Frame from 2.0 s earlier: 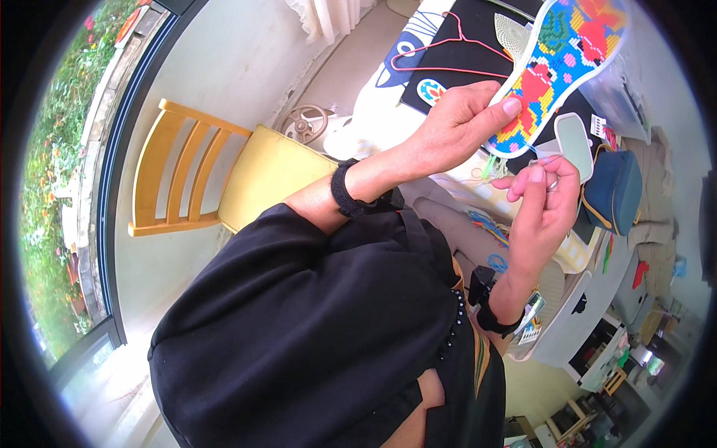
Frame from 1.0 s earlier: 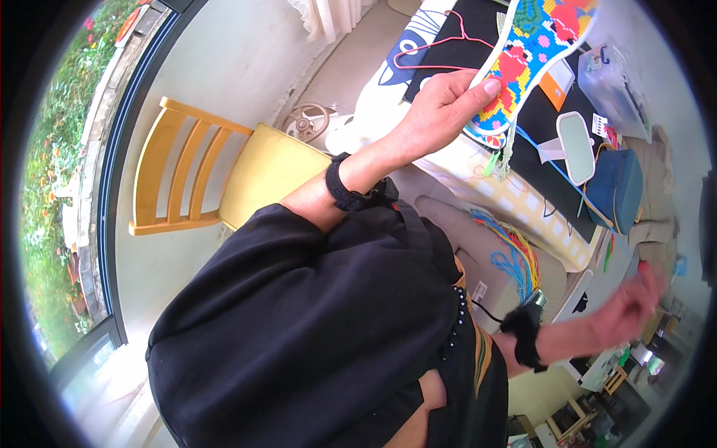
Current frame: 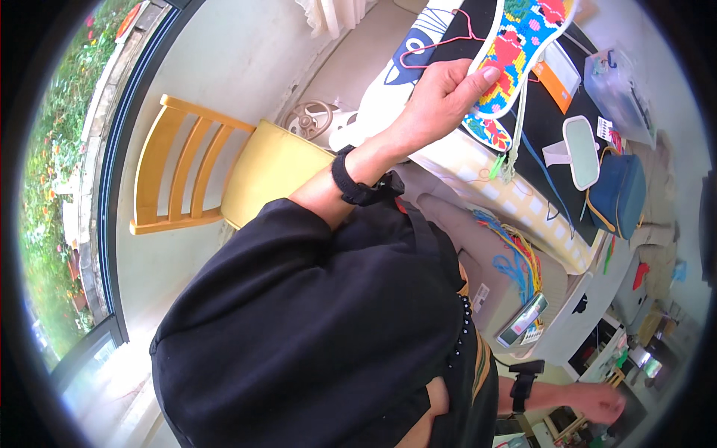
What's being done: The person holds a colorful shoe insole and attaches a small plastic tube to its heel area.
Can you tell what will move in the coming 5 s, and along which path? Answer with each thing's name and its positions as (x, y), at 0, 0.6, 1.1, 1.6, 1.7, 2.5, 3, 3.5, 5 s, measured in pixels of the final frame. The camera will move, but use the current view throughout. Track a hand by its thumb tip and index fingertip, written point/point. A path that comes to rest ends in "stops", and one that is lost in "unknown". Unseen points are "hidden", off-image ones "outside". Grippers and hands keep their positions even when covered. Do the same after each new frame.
colorful embroidered insole: (519, 34) (576, 90) (581, 97) (580, 92) (580, 91) (608, 201) (605, 240) outside (582, 115)
needle with blue thread: (551, 185) (544, 166) (543, 168) (545, 165) (543, 162) (518, 229) (504, 258) (537, 168) (541, 182)
left hand: (495, 74)/(501, 90) (532, 126)/(531, 140) (539, 133)/(535, 148) (535, 130)/(535, 142) (537, 130)/(535, 141) (540, 201)/(532, 179) (546, 220)/(536, 217) (372, 16)/(378, 41) (534, 130)/(536, 170)
right hand: (622, 397)/(621, 399) (548, 200)/(551, 176) (548, 199)/(551, 176) (546, 198)/(550, 174) (547, 196)/(552, 171) (570, 210)/(583, 194) (583, 221)/(581, 219) (628, 306)/(631, 305) (537, 189)/(542, 173)

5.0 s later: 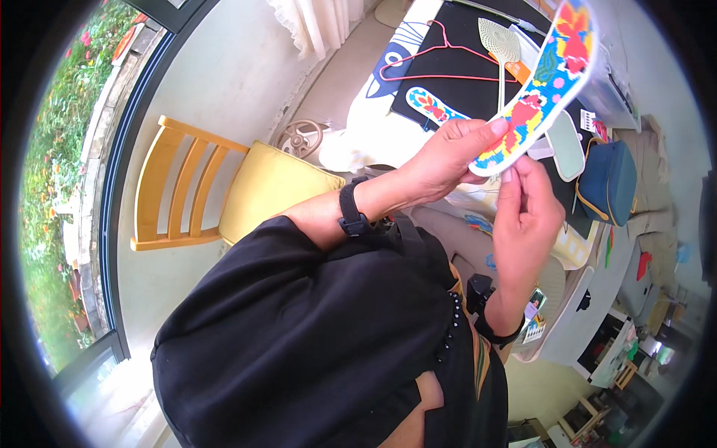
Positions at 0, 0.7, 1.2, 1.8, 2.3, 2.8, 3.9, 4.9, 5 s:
colorful embroidered insole: (543, 96) (484, 52) (493, 50) (532, 74) (567, 140) (521, 161) (538, 148) stops
needle with blue thread: (512, 166) (545, 177) (547, 174) (499, 144) (473, 190) (445, 234) hidden (508, 182) (512, 184)
left hand: (499, 118)/(506, 156) (446, 75)/(460, 96) (456, 81)/(468, 101) (486, 109)/(486, 132) (494, 171)/(476, 158) (483, 165)/(477, 179) (497, 160)/(480, 180) (507, 187)/(491, 195) unknown
right hand: (509, 173)/(511, 157) (633, 239)/(631, 222) (555, 188)/(558, 172) (510, 172)/(509, 147) (518, 167)/(507, 166) (561, 198)/(553, 187) (529, 336)/(528, 332) (511, 203)/(520, 187) unknown

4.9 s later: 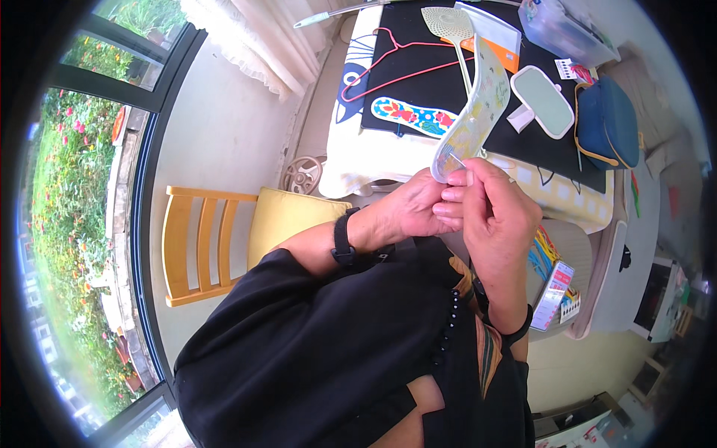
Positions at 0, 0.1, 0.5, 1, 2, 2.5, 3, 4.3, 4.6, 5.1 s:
colorful embroidered insole: (479, 112) (485, 110) (508, 104) (499, 94) (428, 67) (439, 72) (495, 119) (175, 134) (239, 109) (342, 69)
needle with blue thread: (457, 160) (462, 161) (484, 165) (474, 159) (430, 149) (428, 151) hidden (411, 167) (394, 156) (333, 118)

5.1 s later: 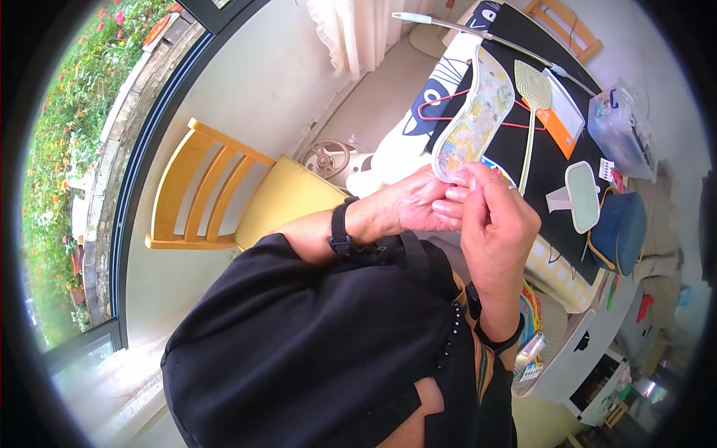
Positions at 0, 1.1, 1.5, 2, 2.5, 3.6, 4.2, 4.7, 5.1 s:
colorful embroidered insole: (479, 114) (525, 127) (519, 128) (381, 58) (489, 116) (550, 218) (360, 52) (461, 107) (475, 119)
needle with blue thread: (463, 164) (498, 200) (481, 193) (525, 180) (475, 194) hidden (534, 207) (473, 166) (455, 166)
left hand: (471, 163)/(460, 178) (490, 155)/(498, 193) (483, 161)/(488, 184) (366, 85)/(370, 97) (457, 135)/(467, 163) (487, 214)/(474, 207) (334, 62)/(360, 76) (459, 158)/(443, 171) (465, 167)/(457, 183)
right hand: (476, 188)/(474, 163) (485, 196)/(481, 187) (484, 204)/(492, 193) (647, 289)/(650, 285) (486, 210)/(485, 191) (494, 227)/(493, 206) (615, 277)/(618, 264) (488, 183)/(485, 166) (465, 186)/(465, 163)

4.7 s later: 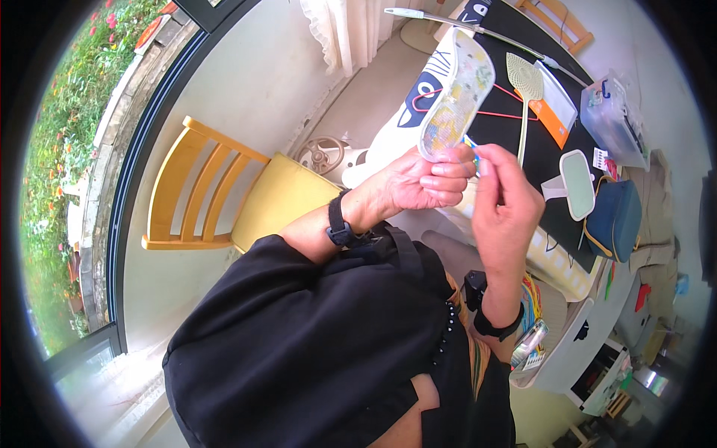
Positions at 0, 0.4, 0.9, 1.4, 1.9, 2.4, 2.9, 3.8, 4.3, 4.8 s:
colorful embroidered insole: (459, 95) (473, 107) (487, 92) (498, 96) (504, 105) (487, 110) (449, 75) (527, 121) (544, 207) (278, 27)
needle with blue thread: (473, 151) (455, 151) (464, 155) (477, 162) (492, 163) (532, 201) (509, 193) (469, 181) (453, 157) (444, 145)
left hand: (458, 145)/(443, 157) (465, 154)/(456, 169) (460, 123)/(461, 157) (457, 113)/(482, 142) (469, 127)/(475, 155) (454, 123)/(454, 147) (414, 101)/(420, 117) (477, 163)/(454, 169) (479, 209)/(468, 203) (273, 53)/(288, 69)
right hand: (488, 168)/(485, 151) (466, 171)/(465, 148) (470, 165)/(468, 154) (476, 161)/(466, 159) (494, 165)/(508, 153) (587, 200)/(588, 176) (558, 194)/(560, 185) (473, 196)/(473, 179) (500, 197)/(494, 178) (608, 262)/(611, 259)

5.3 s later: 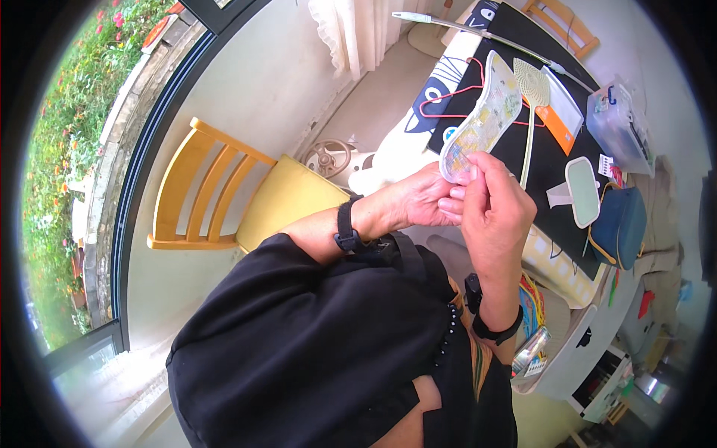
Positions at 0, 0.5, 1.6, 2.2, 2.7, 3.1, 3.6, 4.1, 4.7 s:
colorful embroidered insole: (487, 115) (491, 118) (421, 72) (493, 97) (506, 98) (541, 132) (535, 148) (392, 55) (488, 119)
needle with blue thread: (465, 157) (468, 160) (519, 178) (472, 171) (477, 171) (495, 192) (457, 239) (461, 211) (465, 162)
left hand: (477, 162)/(467, 176) (482, 162)/(476, 179) (393, 88)/(403, 104) (467, 124)/(472, 146) (472, 134)/(477, 152) (488, 173)/(469, 170) (476, 170)/(475, 180) (393, 96)/(379, 115) (474, 166)/(464, 186)
right hand: (476, 176)/(477, 154) (481, 180)/(481, 160) (637, 247)/(635, 242) (488, 195)/(485, 173) (486, 198)/(485, 179) (499, 179)/(491, 173) (550, 196)/(543, 180) (588, 222)/(587, 215) (478, 183)/(477, 161)

